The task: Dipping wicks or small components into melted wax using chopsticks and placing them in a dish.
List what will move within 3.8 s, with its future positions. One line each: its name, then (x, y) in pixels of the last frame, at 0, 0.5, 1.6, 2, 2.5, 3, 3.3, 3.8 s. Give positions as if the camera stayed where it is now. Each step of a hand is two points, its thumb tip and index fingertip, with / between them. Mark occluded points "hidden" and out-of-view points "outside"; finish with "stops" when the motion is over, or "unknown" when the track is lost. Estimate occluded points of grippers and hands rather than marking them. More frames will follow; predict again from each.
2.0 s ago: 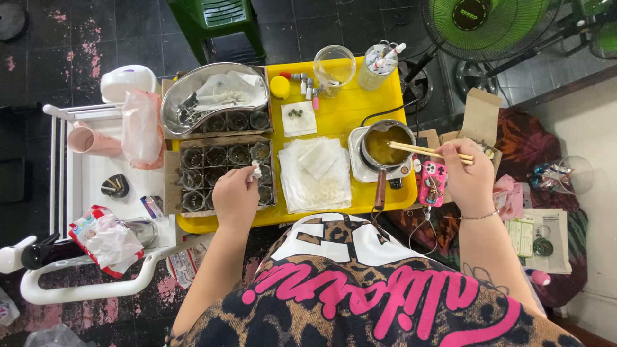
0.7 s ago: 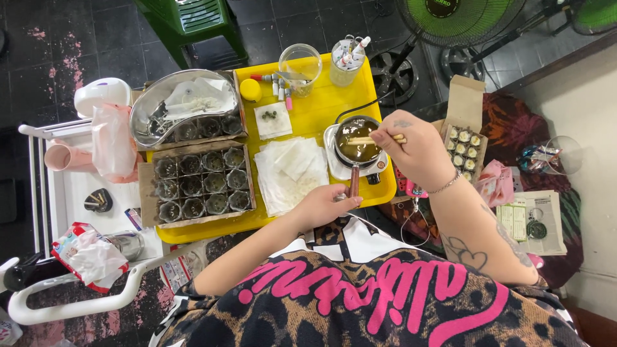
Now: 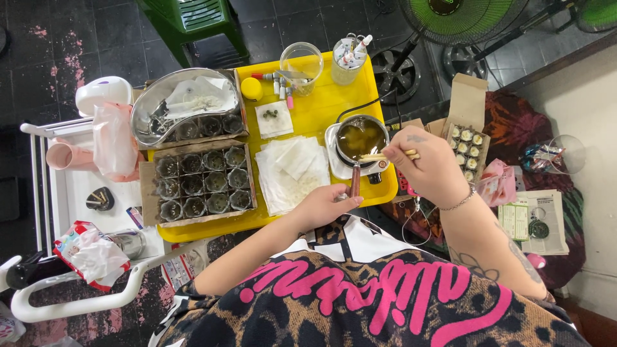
wooden chopstick: (388, 154) (380, 131) (410, 138) (410, 146) (409, 143) (413, 140) stops
wooden chopstick: (389, 158) (380, 135) (409, 141) (410, 149) (409, 146) stops
right hand: (386, 151)/(391, 151) (377, 130)/(383, 129) (443, 133)/(429, 138) (417, 146)/(419, 138) (417, 147)/(421, 141) (421, 136)/(424, 136) (422, 144)/(425, 141) (422, 138)/(423, 139)

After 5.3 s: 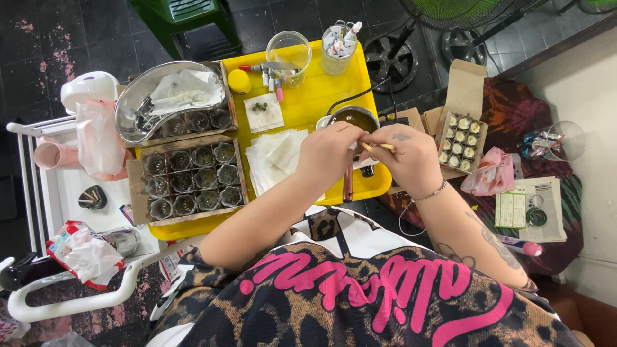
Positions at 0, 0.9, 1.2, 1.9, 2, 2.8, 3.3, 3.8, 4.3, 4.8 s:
wooden chopstick: (378, 146) (352, 149) (340, 146) (354, 146) (353, 149) (353, 150) (351, 146) (355, 154) (350, 143) (351, 144)
wooden chopstick: (363, 146) (322, 144) (325, 147) (328, 145) (328, 143) (325, 139) (332, 146) (319, 142) (332, 138) (327, 140)
small crumpled white tissue: (353, 145) (309, 149) (309, 156) (312, 149) (313, 146) (307, 143) (312, 153) (301, 146) (310, 145) (308, 149)
left hand: (356, 148)/(361, 139) (325, 143)/(316, 137) (330, 148)/(318, 150) (334, 144)/(321, 145) (334, 140)/(322, 142) (328, 136)/(315, 138) (334, 146)/(325, 148) (323, 137)/(306, 150) (332, 138)/(323, 137) (327, 141)/(320, 140)
right hand: (368, 150)/(366, 138) (356, 184)/(354, 175) (352, 186)/(341, 177) (373, 188)/(353, 180) (368, 197)/(350, 190) (379, 195)/(360, 194) (357, 193)/(354, 186) (371, 191)/(350, 189) (373, 186)/(366, 186) (370, 187)/(357, 188)

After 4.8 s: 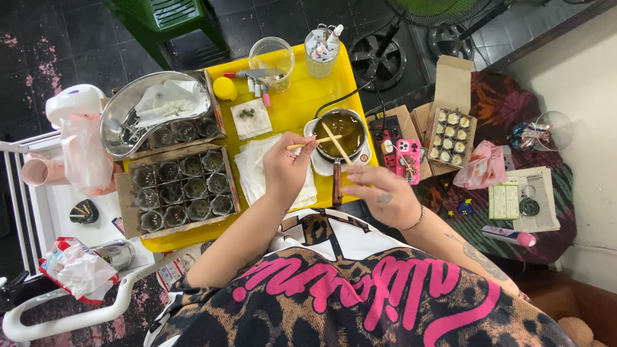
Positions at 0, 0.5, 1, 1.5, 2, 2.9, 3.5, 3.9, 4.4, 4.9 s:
wooden chopstick: (337, 145) (350, 140) (353, 152) (356, 143) (376, 143) (368, 134) (384, 151) (388, 137) (399, 136) (383, 144)
wooden chopstick: (314, 142) (312, 142) (313, 143) (310, 139) (305, 142) (376, 142) (382, 155) (387, 142) (400, 139) (383, 152)
small crumpled white tissue: (296, 151) (294, 151) (295, 150) (290, 148) (296, 149) (316, 144) (274, 176) (278, 179) stops
left hand: (315, 143)/(307, 142) (311, 143)/(307, 142) (312, 142)/(307, 142) (308, 140)/(302, 138) (310, 143)/(308, 139) (342, 150)/(325, 125) (289, 169)/(288, 169) (291, 171)/(292, 171) stops
right hand: (360, 187)/(346, 188) (372, 177)/(362, 176) (372, 186)/(349, 180) (376, 169)/(368, 161) (375, 151)/(375, 140) (366, 122)/(369, 136) (374, 152)/(380, 154) (405, 129)/(394, 135) (441, 115)/(421, 128) (380, 154)/(384, 154)

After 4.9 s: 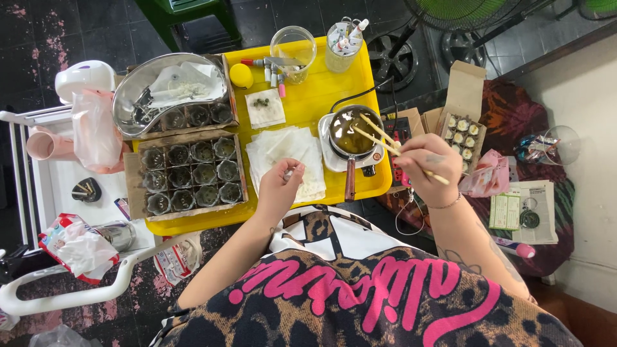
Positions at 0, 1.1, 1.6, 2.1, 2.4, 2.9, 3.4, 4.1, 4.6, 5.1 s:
wooden chopstick: (401, 147) (397, 139) (407, 133) (407, 142) (405, 141) (416, 135) (400, 143) (415, 130) (409, 144) (409, 144)
wooden chopstick: (400, 155) (399, 142) (409, 137) (405, 147) (406, 145) (417, 140) (401, 147) (416, 134) (409, 147) (410, 147)
right hand: (397, 157)/(401, 157) (394, 123)/(390, 129) (410, 125)/(405, 125) (393, 144)/(391, 140) (424, 128)/(410, 134) (446, 126)/(425, 130) (401, 137)/(393, 137) (455, 117)/(434, 121) (427, 128)/(411, 136) (434, 127)/(417, 130)

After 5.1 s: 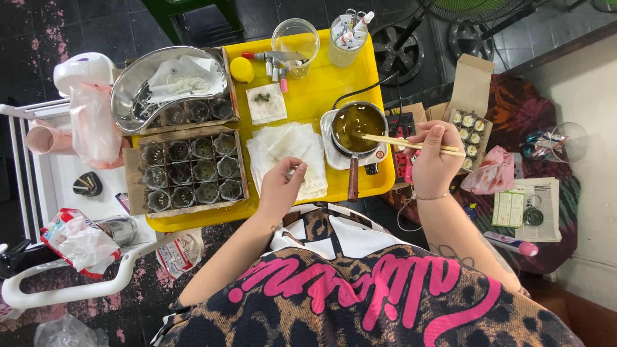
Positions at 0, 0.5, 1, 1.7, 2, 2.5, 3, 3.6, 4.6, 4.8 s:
wooden chopstick: (413, 143) (407, 143) (403, 133) (409, 135) (398, 138) (404, 147) (391, 141) (410, 131) (412, 127) (408, 126)
wooden chopstick: (414, 146) (407, 148) (403, 140) (411, 141) (399, 144) (406, 154) (391, 146) (413, 136) (414, 130) (409, 129)
right hand: (438, 125)/(422, 128) (397, 138)/(392, 132) (410, 132)/(401, 129) (410, 129)/(405, 129) (405, 148)/(398, 141) (415, 163)/(403, 152) (378, 144)/(376, 138) (456, 111)/(437, 114) (439, 100)/(426, 106) (458, 97)/(440, 103)

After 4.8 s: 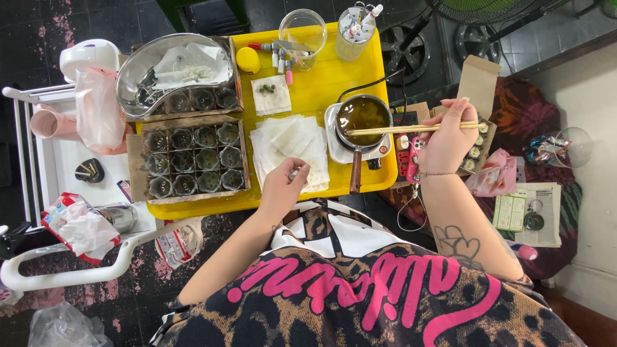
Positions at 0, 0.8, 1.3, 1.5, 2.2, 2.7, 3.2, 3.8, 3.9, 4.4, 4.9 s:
wooden chopstick: (414, 127) (440, 123) (449, 131) (449, 132) (446, 137) (455, 132) (448, 132) (388, 142) (368, 146) (403, 153) (410, 141)
wooden chopstick: (415, 130) (443, 125) (452, 135) (452, 136) (448, 141) (457, 135) (451, 135) (389, 145) (370, 149) (403, 158) (409, 146)
steel kidney dish lined with tissue: (174, 69) (174, 69) (174, 69) (174, 69) (184, 78) (195, 89) (262, 129) (277, 145) (276, 144) (273, 142) (270, 135)
small crumpled white tissue: (294, 173) (292, 174) (234, 158) (212, 152) (146, 133) (153, 151) (205, 174) (221, 178) (220, 180) (218, 184) (215, 181)
small wax-coated wick: hidden (363, 118) (374, 122) (373, 123) (371, 127) (378, 117) (375, 120) (310, 147) (297, 152) (295, 154) (291, 145)
left hand: (309, 168)/(307, 168) (306, 170)/(304, 169) (280, 152)/(282, 158) (219, 122)/(213, 114) (142, 117)/(133, 116) (144, 128)/(133, 121) (204, 151)/(199, 145) (220, 161)/(218, 156) (219, 162)/(217, 156) (216, 163)/(215, 156) (212, 163)/(210, 156)
right hand: (465, 100)/(446, 106) (511, 101)/(485, 106) (517, 113)/(494, 116) (517, 116)/(493, 118) (509, 120)/(486, 123) (529, 118)/(502, 118) (516, 115)/(492, 118) (442, 115)/(422, 119) (410, 119)/(392, 124) (411, 170)/(400, 151) (395, 156)/(395, 140)

